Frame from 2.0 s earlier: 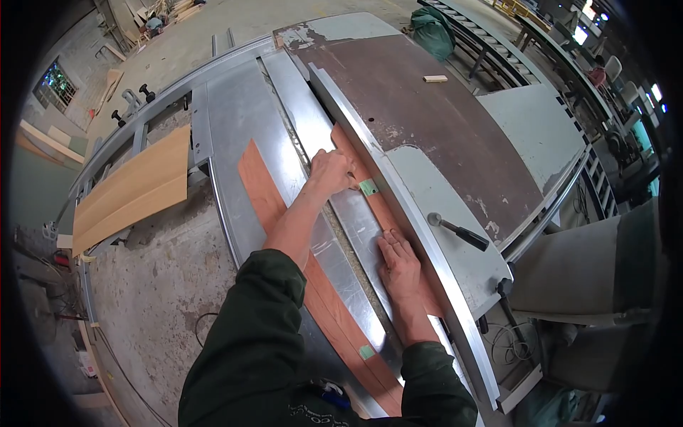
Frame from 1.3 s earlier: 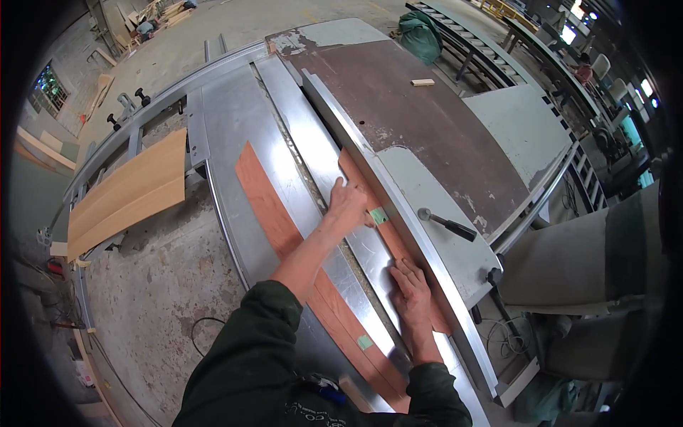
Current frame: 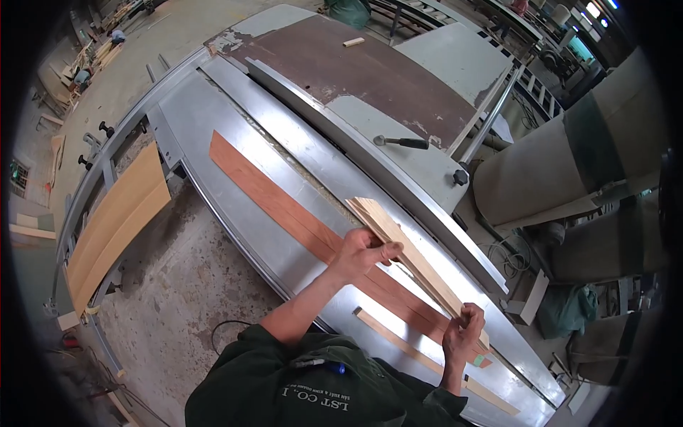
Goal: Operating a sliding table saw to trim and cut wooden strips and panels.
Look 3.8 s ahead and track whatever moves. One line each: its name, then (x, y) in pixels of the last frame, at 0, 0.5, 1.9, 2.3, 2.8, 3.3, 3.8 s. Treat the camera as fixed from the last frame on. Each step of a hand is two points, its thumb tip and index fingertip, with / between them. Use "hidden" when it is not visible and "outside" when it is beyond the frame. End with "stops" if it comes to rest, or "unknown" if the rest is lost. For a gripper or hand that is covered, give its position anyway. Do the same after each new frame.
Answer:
short reddish mitred wood strip with green label: (420, 272) (421, 271) (415, 256) (392, 252) (399, 236) stops
aluminium rip fence with grey base and levers: (384, 165) (384, 165) (384, 165) (384, 165) (360, 162) (363, 160) (369, 146)
left hand: (398, 246)/(399, 235) (382, 247)/(385, 218) (371, 224)/(373, 207) (351, 199)/(325, 194) (436, 183)/(426, 169) (422, 202)/(412, 185) (420, 179)/(413, 163)
right hand: (460, 323)/(463, 312) (465, 322)/(468, 311) (456, 303)/(458, 294) (469, 215)/(468, 222) (465, 198)/(450, 230) (466, 196)/(461, 232) (465, 197)/(458, 232)

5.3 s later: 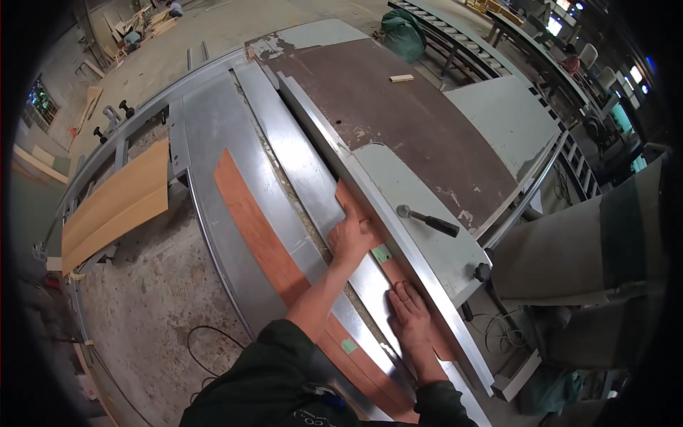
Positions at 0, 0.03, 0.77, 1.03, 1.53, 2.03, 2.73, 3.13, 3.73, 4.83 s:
short reddish mitred wood strip with green label: (394, 273) (391, 266) (358, 217) (353, 206) (339, 188) (357, 217) (402, 337) (371, 412) (223, 422) (78, 250)
left hand: (366, 224)/(345, 203) (363, 218)/(342, 199) (329, 169)/(319, 165) (325, 161)/(315, 158) (315, 147)/(308, 146) (334, 172)/(319, 165) (382, 280)/(372, 267) (348, 361)/(364, 334) (226, 383)/(243, 359) (84, 252)/(108, 244)
right hand: (398, 312)/(393, 293) (394, 307)/(389, 288) (361, 253)/(355, 233) (355, 243)/(348, 222) (344, 225)/(336, 203) (364, 257)/(357, 237) (415, 360)/(422, 341) (399, 425)/(410, 412) outside/(295, 426) (122, 293)/(126, 268)

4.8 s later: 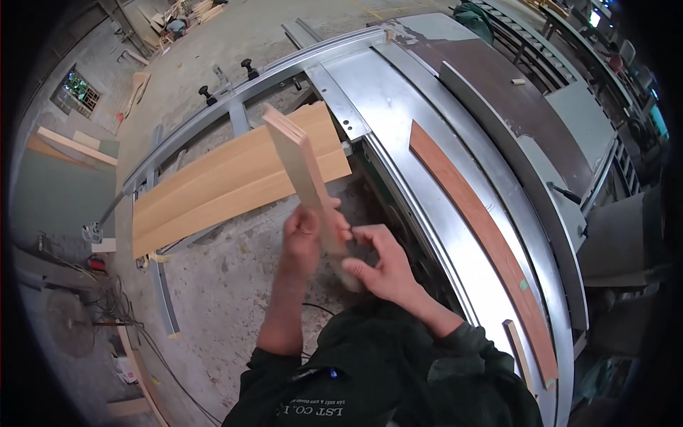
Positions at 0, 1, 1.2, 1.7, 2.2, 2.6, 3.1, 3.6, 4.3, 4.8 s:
short reddish mitred wood strip with green label: (320, 208) (299, 221) (299, 216) (298, 209) (287, 197) (286, 194) (283, 193) (281, 195) stops
left hand: (309, 214)/(335, 203) (290, 230)/(282, 239) (291, 226)/(286, 241) (282, 229)/(283, 231) (269, 215)/(263, 216) (271, 210)/(262, 211) (262, 208)/(256, 203) (258, 213)/(254, 207) (256, 214)/(249, 207) (249, 216)/(243, 209)
right hand: (351, 263)/(360, 231) (352, 199)/(354, 197) (348, 189)/(351, 187) (339, 188)/(344, 187) (335, 179)/(339, 174) (334, 176)/(338, 174) (335, 176)/(341, 175) (336, 176)/(340, 177) (332, 176)/(336, 178) (321, 181)/(326, 182)

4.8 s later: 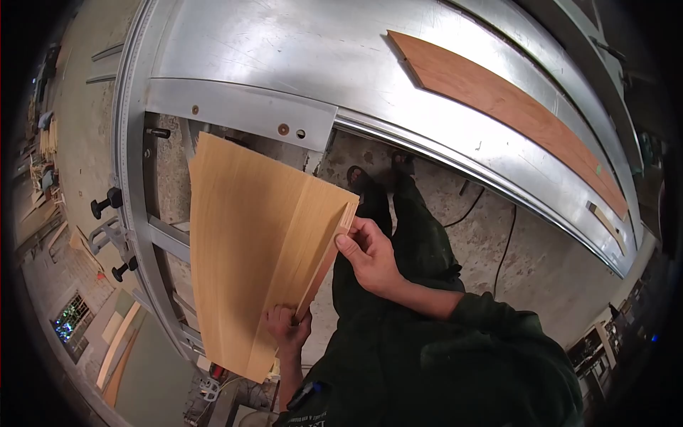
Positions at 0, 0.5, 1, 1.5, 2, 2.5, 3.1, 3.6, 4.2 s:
short reddish mitred wood strip with green label: (314, 286) (309, 283) (306, 256) (295, 251) (301, 244) (356, 269) (568, 291) (639, 249) (615, 184)
left hand: (304, 309)/(296, 316) (306, 307)/(296, 309) (317, 255)/(317, 238) (315, 249)/(309, 228) (316, 248)/(310, 226) (356, 266)/(348, 247) (496, 297)/(489, 278) (606, 194)/(604, 187) (593, 167)/(583, 176)
right hand: (340, 238)/(340, 222) (337, 245)/(338, 219) (337, 235)/(328, 221) (332, 227)/(329, 222) (331, 228)/(327, 218) (358, 248)/(362, 236) (590, 278)/(582, 255) (605, 241)/(619, 223) (632, 118)/(626, 119)

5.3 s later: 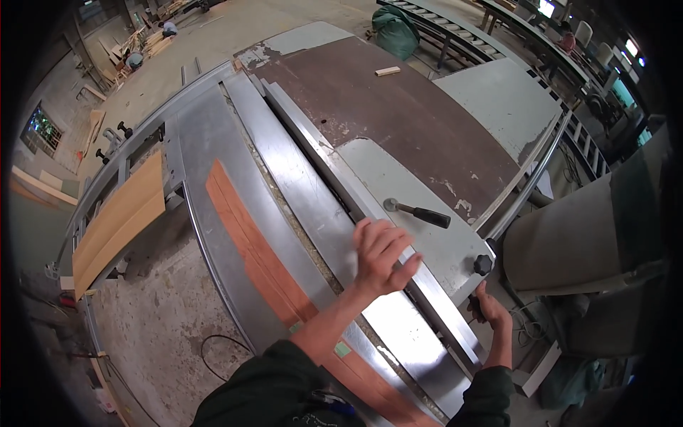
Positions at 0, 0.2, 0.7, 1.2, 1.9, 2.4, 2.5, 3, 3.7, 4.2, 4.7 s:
short reddish mitred wood strip with green label: (317, 344) (317, 344) (317, 344) (317, 344) (317, 344) (305, 357) (312, 355) (389, 300) (343, 227) (333, 210) (322, 195)
aluminium rip fence with grey base and levers: (374, 213) (373, 213) (371, 215) (372, 212) (379, 209) (352, 190) stops
left hand: (417, 257)/(409, 242) (432, 296)/(426, 270) (444, 307)/(440, 281) (452, 257)/(445, 226) (449, 247)/(440, 215) (290, 289)/(258, 272) (300, 283)/(269, 265) (372, 240)/(343, 221) (321, 179)/(308, 169) (312, 168)/(302, 160) (302, 157)/(294, 151)
right hand: (482, 278)/(471, 312) (481, 279)/(471, 313) (482, 280)/(471, 314) (483, 280)/(467, 311) (487, 300)/(482, 306) (375, 404)/(393, 385) (382, 402)/(396, 386) (426, 346)/(427, 335) (380, 287)/(372, 266) (370, 271)/(360, 247) (357, 256)/(348, 230)

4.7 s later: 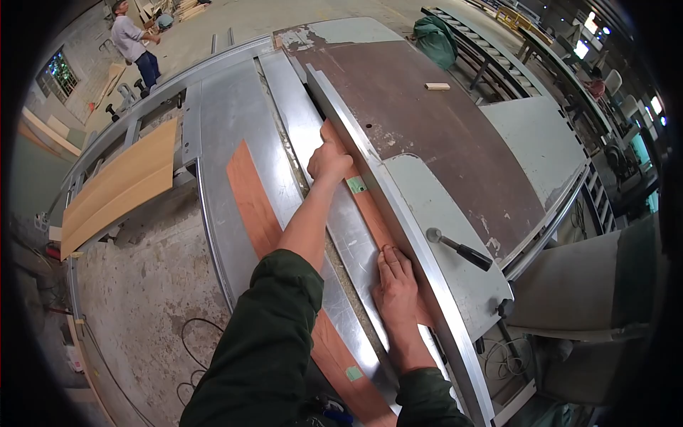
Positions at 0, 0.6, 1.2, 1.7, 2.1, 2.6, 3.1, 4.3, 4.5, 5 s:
short reddish mitred wood strip with green label: (370, 213) (361, 196) (350, 175) (378, 232) (412, 294) (410, 392) outside (95, 265) (105, 244) (117, 223)
left hand: (342, 161)/(333, 151) (329, 142)/(324, 136) (320, 125)/(316, 121) (352, 175)/(343, 170) (386, 229)/(371, 214) (411, 335)/(391, 321) outside/(292, 417) (103, 281)/(113, 285) (111, 263)/(121, 257) (121, 245)/(121, 234)
right hand: (386, 280)/(384, 252) (372, 255)/(370, 229) (360, 232)/(357, 204) (392, 299)/(391, 273) (420, 350)/(421, 333) (416, 416)/(434, 409) outside (114, 238)/(122, 230) (138, 218)/(140, 215) (139, 209)/(148, 209)

